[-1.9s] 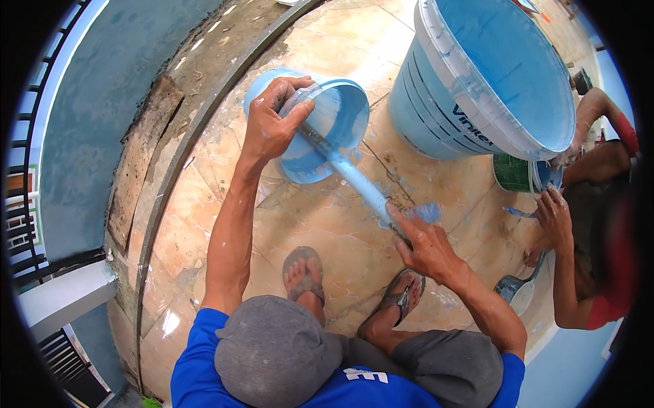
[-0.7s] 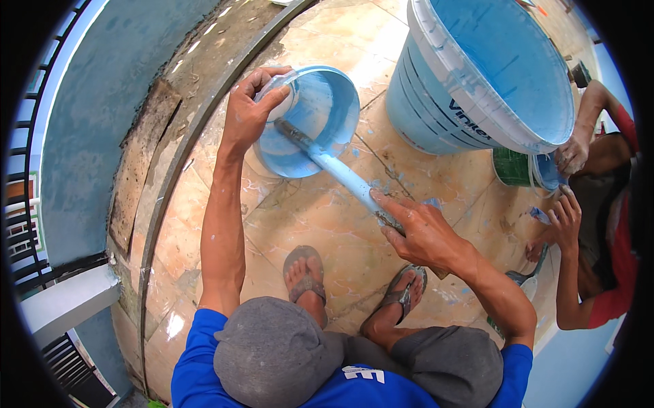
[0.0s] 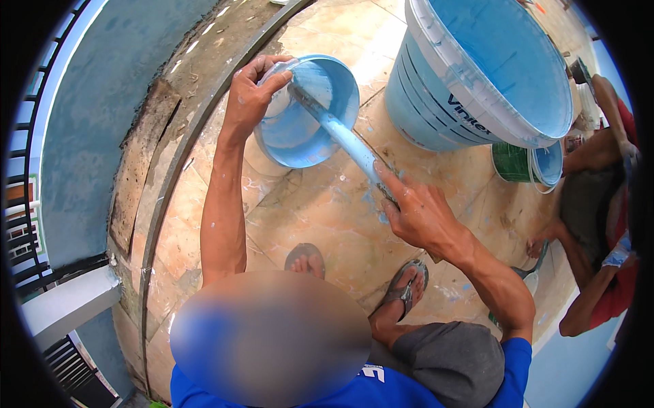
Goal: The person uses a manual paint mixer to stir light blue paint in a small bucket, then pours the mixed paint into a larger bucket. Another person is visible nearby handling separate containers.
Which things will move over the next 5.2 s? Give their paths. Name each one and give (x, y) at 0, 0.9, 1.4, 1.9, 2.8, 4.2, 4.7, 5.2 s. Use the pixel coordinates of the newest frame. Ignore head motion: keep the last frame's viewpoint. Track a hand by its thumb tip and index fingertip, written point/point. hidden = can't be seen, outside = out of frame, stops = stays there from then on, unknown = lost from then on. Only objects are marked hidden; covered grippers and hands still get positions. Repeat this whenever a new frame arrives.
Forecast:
small light blue plastic bucket: (307, 111) (299, 112) (294, 108) (290, 109) (282, 107) hidden hidden hidden
paint-coated bamboo stirring stick: (355, 149) (342, 152) (344, 153) (325, 148) (308, 158) (561, 149) (558, 163) (540, 153)
left hand: (288, 74)/(290, 66) (277, 75)/(281, 67) (265, 71)/(269, 67) (257, 73)/(253, 78) (249, 72)/(252, 70) unknown
right hand: (392, 206)/(380, 162) (382, 209)/(370, 166) (387, 208)/(375, 168) (361, 202)/(348, 159) (357, 208)/(334, 171) (548, 207)/(566, 159) (540, 221)/(564, 173) (518, 225)/(546, 179)

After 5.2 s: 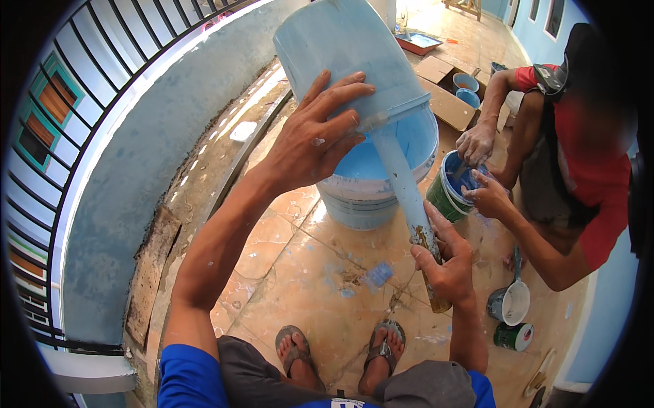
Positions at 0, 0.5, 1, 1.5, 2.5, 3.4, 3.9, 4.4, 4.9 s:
small light blue plastic bucket: (347, 66) (352, 68) (349, 75) (355, 89) (373, 95) (357, 85) (367, 92) (331, 78) (243, 76)
paint-coated bamboo stirring stick: (406, 189) (402, 190) (406, 192) (405, 197) (404, 206) (403, 197) (401, 200) (399, 174) (373, 165)
left hand: (358, 142)/(344, 133) (363, 150)/(348, 147) (353, 156)/(340, 153) (347, 163)/(333, 162) (347, 155)/(334, 159) (344, 151)/(333, 153) (347, 154)/(335, 155) (308, 99)/(293, 106) (189, 87)/(193, 85)
right hand: (413, 249)/(425, 204) (408, 247)/(419, 204) (410, 247)/(423, 204) (407, 252)/(420, 210) (405, 253)/(421, 208) (405, 251)/(421, 207) (402, 251)/(417, 207) (404, 247)/(418, 204) (399, 257)/(408, 204)

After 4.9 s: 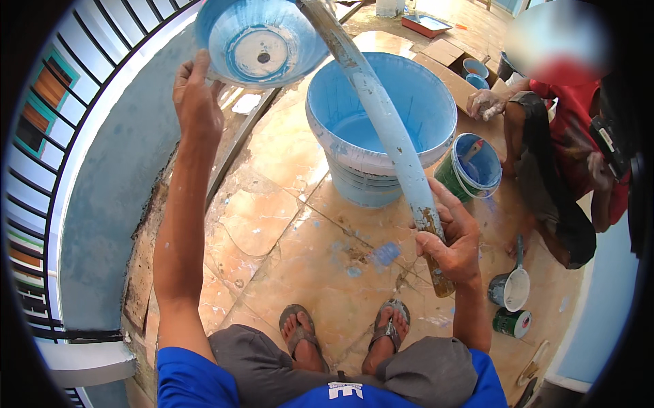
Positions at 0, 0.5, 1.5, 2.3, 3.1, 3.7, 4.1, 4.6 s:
small light blue plastic bucket: (263, 41) (246, 160) (262, 156) stops
paint-coated bamboo stirring stick: (396, 141) (450, 128) (388, 134) (396, 128) (395, 89) (382, 103) (394, 78) (385, 106)
left hand: (200, 53)/(203, 52) (212, 183)/(218, 181) (225, 197)/(218, 199) (396, 146)/(388, 116) (321, 99)/(304, 91) (318, 98)/(304, 97) (323, 98)/(308, 96) (317, 105)/(302, 106)
right hand: (419, 236)/(429, 182) (517, 173)/(497, 134) (417, 122)/(414, 124) (419, 126)/(415, 123) (382, 55)/(391, 60) (361, 86)/(369, 94) (374, 58)/(381, 64) (361, 96)/(376, 107)

